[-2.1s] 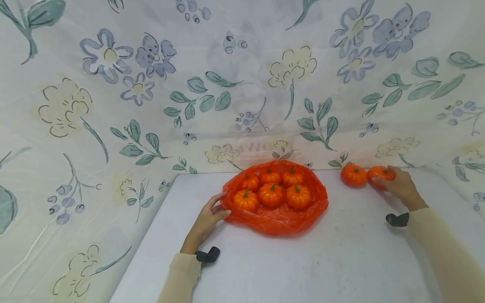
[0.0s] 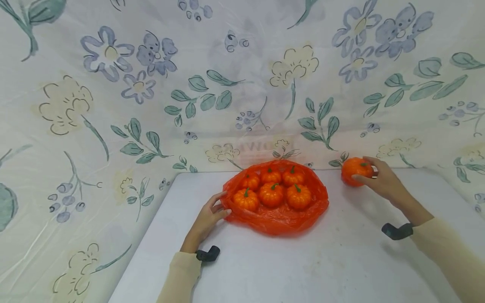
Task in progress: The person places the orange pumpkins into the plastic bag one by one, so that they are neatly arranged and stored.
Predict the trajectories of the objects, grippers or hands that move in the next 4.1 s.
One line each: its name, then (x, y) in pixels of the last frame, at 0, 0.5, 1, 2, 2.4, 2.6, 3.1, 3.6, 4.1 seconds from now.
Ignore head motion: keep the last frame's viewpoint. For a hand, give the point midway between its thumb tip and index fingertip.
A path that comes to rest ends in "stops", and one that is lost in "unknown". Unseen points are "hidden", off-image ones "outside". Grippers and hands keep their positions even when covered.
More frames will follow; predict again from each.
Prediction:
small orange pumpkin: (357, 170) (347, 173) (327, 175) (284, 189) (271, 198) (267, 204) (263, 208) stops
right hand: (343, 165) (333, 168) (312, 171) (270, 185) (256, 196) (252, 201) (248, 205) stops

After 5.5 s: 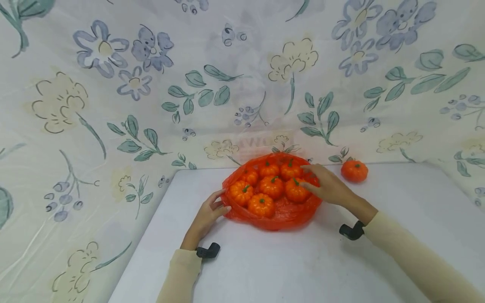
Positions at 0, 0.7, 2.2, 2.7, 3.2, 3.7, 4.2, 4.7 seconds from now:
small orange pumpkin: (354, 171) (354, 171) (355, 172) (355, 172) (356, 171) (351, 176) (340, 179) (331, 180)
right hand: (288, 177) (341, 162) (343, 169) (343, 169) (343, 167) (337, 173) (328, 175) (319, 177)

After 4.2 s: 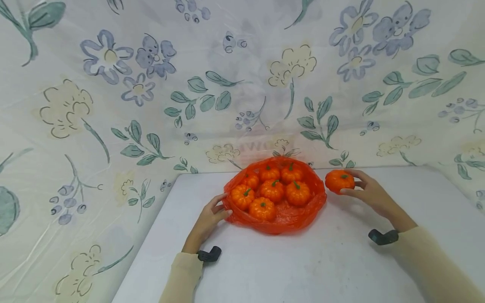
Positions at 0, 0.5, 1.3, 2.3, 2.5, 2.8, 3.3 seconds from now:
small orange pumpkin: (339, 182) (331, 183) (300, 190) (289, 205) (289, 206) (289, 207) hidden
right hand: (328, 178) (319, 180) (288, 187) (277, 203) stops

